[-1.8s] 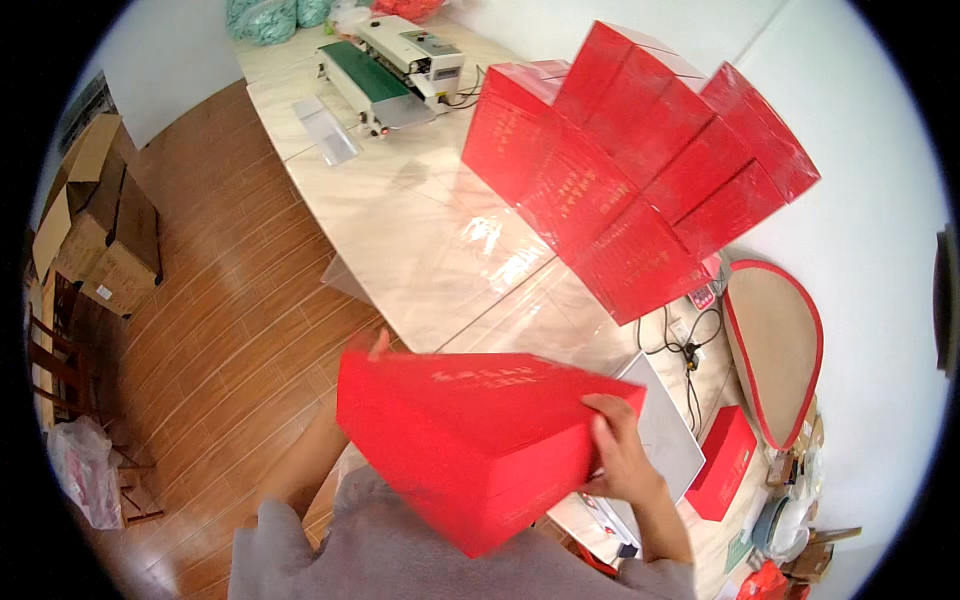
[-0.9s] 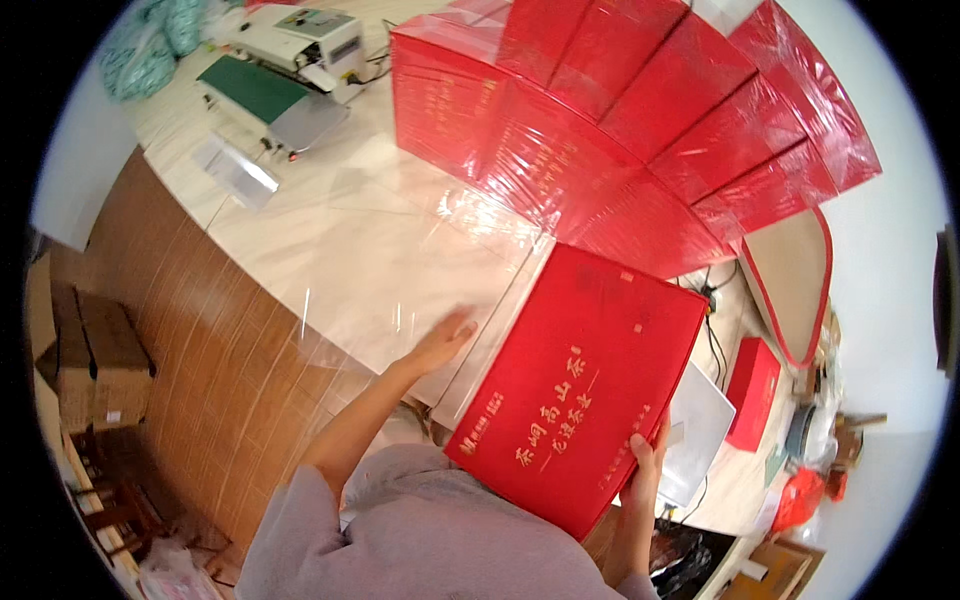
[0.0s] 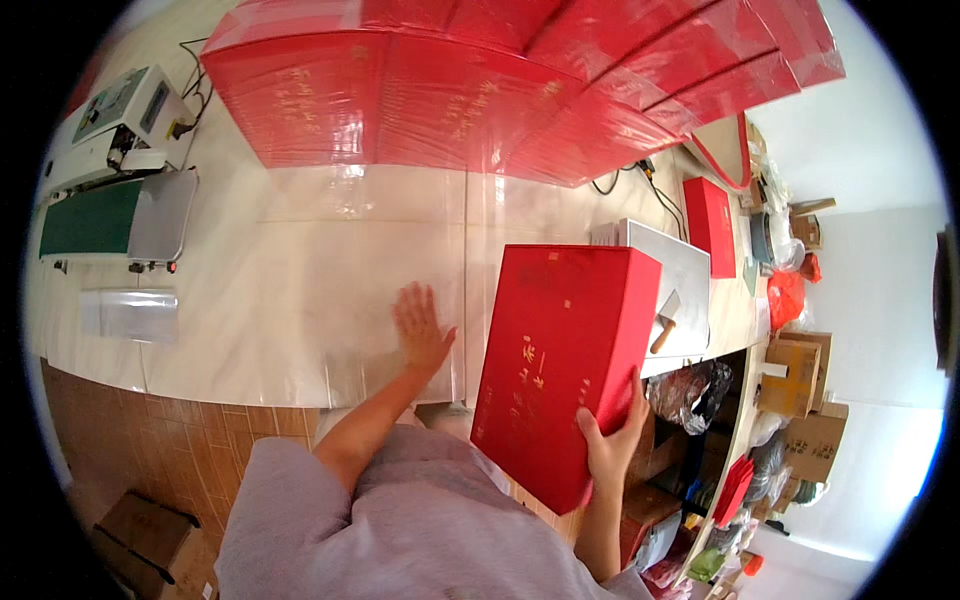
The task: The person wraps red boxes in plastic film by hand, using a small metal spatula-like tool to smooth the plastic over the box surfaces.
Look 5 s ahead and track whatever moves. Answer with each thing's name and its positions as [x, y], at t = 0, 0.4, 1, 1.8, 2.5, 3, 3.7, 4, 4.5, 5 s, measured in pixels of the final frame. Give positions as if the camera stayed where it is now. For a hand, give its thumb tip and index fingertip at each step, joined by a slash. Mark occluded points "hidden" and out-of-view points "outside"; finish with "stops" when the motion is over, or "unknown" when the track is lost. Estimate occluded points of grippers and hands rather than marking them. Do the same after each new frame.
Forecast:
red gift box with gold lettering: [562, 367] [525, 343] [469, 297] [391, 274] [414, 279] [414, 271] [428, 309] [404, 439] [408, 421] [428, 405]
clear plastic film sheet: [390, 292] [373, 291] [378, 291] [382, 289] [418, 281] [426, 277] [442, 299] [404, 350] [421, 326] [416, 309]
left hand: [457, 328]/[429, 288] [410, 320]/[402, 300] [283, 321]/[291, 314] [315, 315]/[322, 309] [391, 254]/[366, 206] [392, 248]/[377, 199] [348, 269]/[389, 280] [301, 266]/[356, 295] [300, 300]/[316, 304] [327, 262]/[294, 221]
right hand: [576, 411]/[639, 369] [528, 370]/[583, 334] [477, 315]/[541, 270] [350, 321]/[385, 262] [422, 386]/[439, 404] [381, 309]/[441, 253] [478, 426]/[518, 323] [470, 515]/[398, 495] [468, 495]/[401, 439] [475, 455]/[434, 397]

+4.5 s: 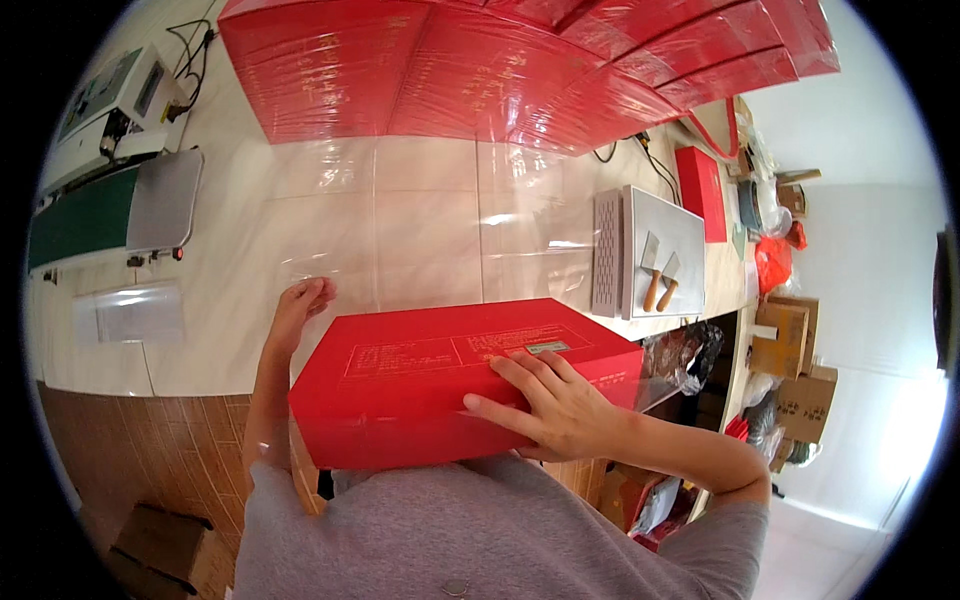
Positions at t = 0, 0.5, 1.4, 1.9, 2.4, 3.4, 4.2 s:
red gift box with gold lettering: [458, 382] [462, 368] [479, 358] [479, 329] [464, 276] [467, 271] [456, 272]
clear plastic film sheet: [442, 292] [440, 273] [456, 266] [482, 268] [461, 266] [472, 264] [456, 272]
left hand: [314, 278]/[328, 281] [339, 236]/[304, 196] [410, 223]/[410, 215] [432, 261]/[441, 251] [434, 234]/[432, 227] [435, 249]/[438, 245] [272, 233]/[264, 202]
right hand: [517, 451]/[461, 399] [509, 414]/[472, 359] [491, 414]/[467, 359] [491, 381]/[460, 322] [473, 317]/[459, 254] [601, 243]/[600, 238] [495, 313]/[509, 253]

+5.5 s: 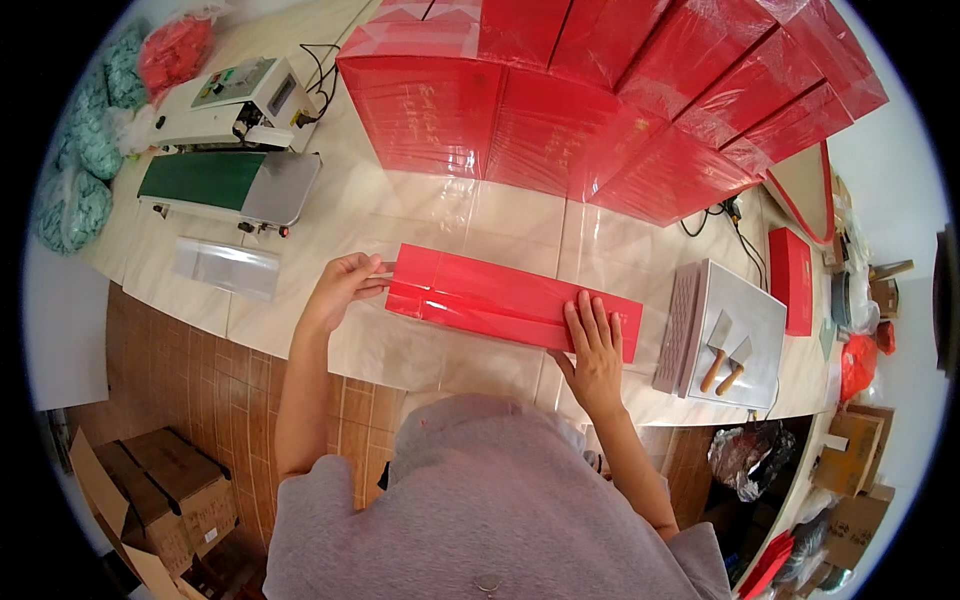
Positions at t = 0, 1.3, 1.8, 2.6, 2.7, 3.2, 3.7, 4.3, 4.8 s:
red gift box with gold lettering: [513, 303] [520, 310] [516, 311] [517, 312] [517, 312] [517, 313] [504, 310] [521, 321] [524, 321]
clear plastic film sheet: [507, 306] [526, 314] [521, 316] [515, 316] [517, 317] [526, 320] [513, 309] [525, 318] [527, 326]
left hand: [377, 255]/[380, 272] [485, 346]/[520, 292] [480, 344]/[517, 295] unknown
right hand: [554, 351]/[571, 302] [550, 359]/[582, 314] [631, 330]/[620, 330] [638, 334]/[627, 333] [635, 340]/[631, 334] [632, 380]/[641, 378] [586, 337]/[602, 292] [558, 363]/[548, 304] [618, 388]/[624, 380]

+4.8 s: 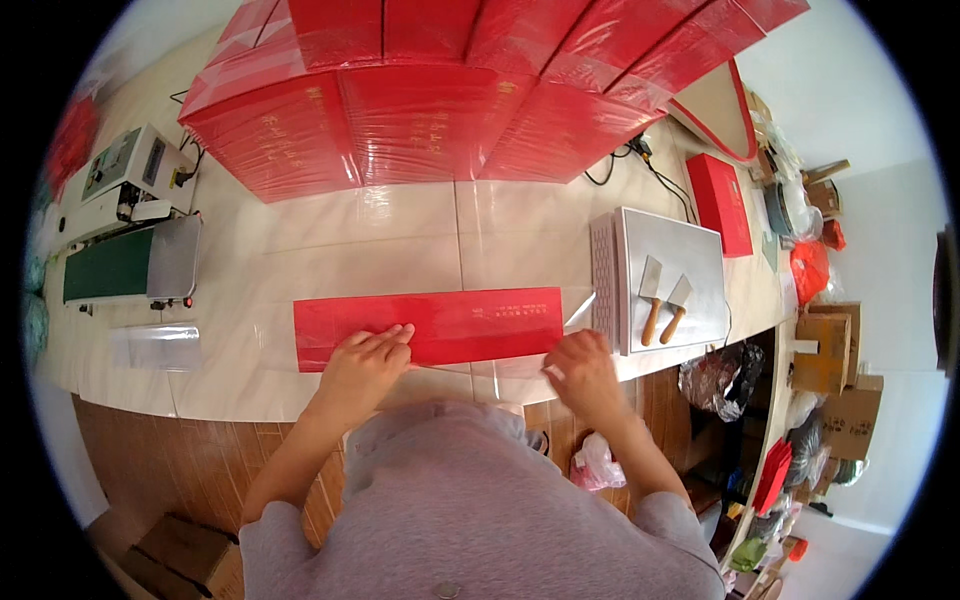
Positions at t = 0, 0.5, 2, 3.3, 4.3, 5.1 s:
left hand: [412, 365]/[402, 345] [400, 339]/[392, 337] [316, 340]/[308, 334] [319, 334]/[311, 330] stops
right hand: [547, 371]/[550, 362] [574, 313]/[584, 306] [538, 334]/[551, 322] [509, 332]/[520, 326] [541, 329]/[557, 322] [514, 325]/[527, 318]

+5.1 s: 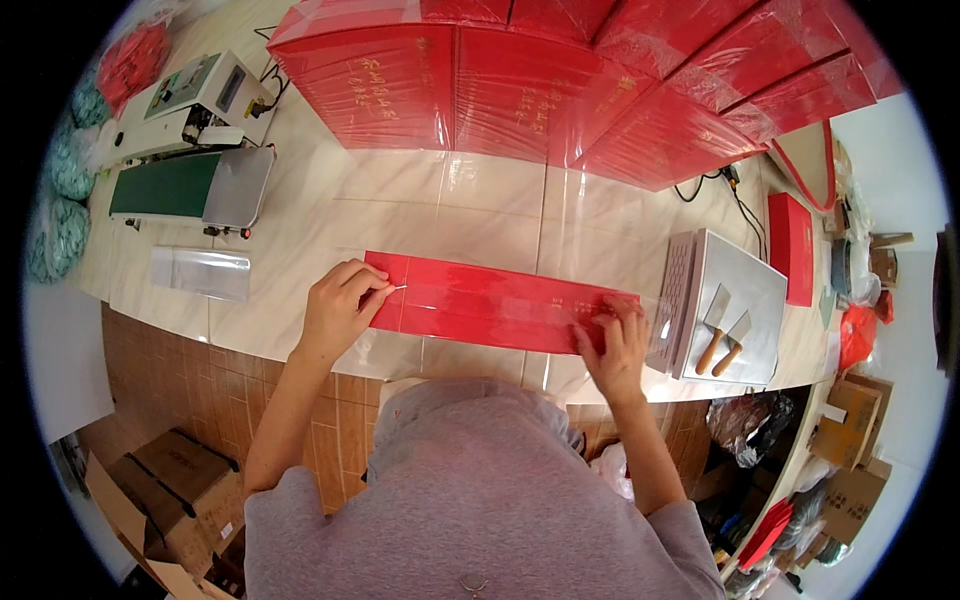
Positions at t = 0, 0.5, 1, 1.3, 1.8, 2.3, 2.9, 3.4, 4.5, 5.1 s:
wide metal spatula with wooden handle: [714, 327] [714, 327] [714, 327] [714, 327] [714, 327] [715, 318] [576, 332] [555, 329] [548, 339] [618, 335]
left hand: [389, 287]/[378, 288] [388, 287]/[378, 286] [388, 286]/[379, 284] [398, 289]/[396, 267] [485, 311]/[478, 258] [479, 303]/[472, 259] [486, 306]/[476, 262] [479, 294]/[480, 262] stops
right hand: [584, 326]/[599, 322] [560, 321]/[569, 322] [559, 319]/[570, 320] [558, 315]/[574, 293] [553, 311]/[571, 297] [712, 315]/[722, 319] [620, 354]/[621, 337] [588, 344]/[587, 325] [550, 375]/[565, 371] [609, 368]/[620, 378]

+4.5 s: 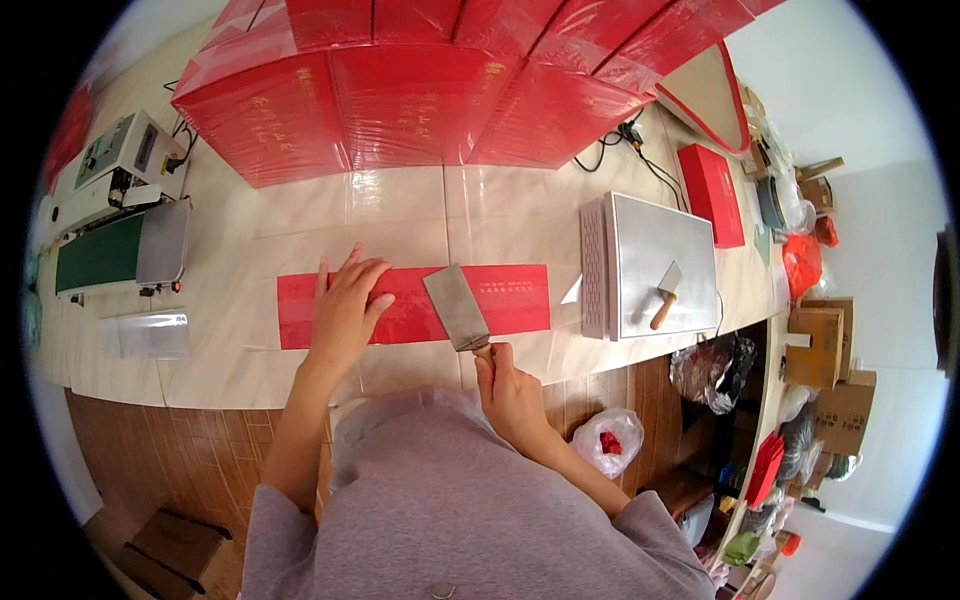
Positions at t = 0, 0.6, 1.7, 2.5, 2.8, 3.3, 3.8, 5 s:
red gift box with gold lettering: [415, 306] [411, 302] [397, 299] [399, 302] [402, 304] [398, 302] [393, 300] [401, 298]
clear plastic film sheet: [415, 306] [410, 302] [402, 298] [406, 302] [409, 303] [407, 300] [401, 299] [396, 300]
wide metal spatula with wooden handle: [466, 325] [539, 309] [413, 334] [423, 281] [487, 271] [576, 268] [342, 345] [381, 243]
left hand: [389, 298]/[386, 266] [387, 295]/[385, 263] [291, 282]/[296, 276] [288, 282]/[295, 276] [288, 281]/[293, 276] [284, 282]/[285, 271] [271, 308]/[278, 303] [272, 306]/[280, 323]
right hand: [477, 360]/[492, 353] [537, 342]/[552, 350] [456, 336]/[453, 321] [466, 289]/[460, 278] [528, 287]/[529, 278] [603, 286]/[605, 277] [391, 344]/[388, 327] [416, 264]/[423, 250]

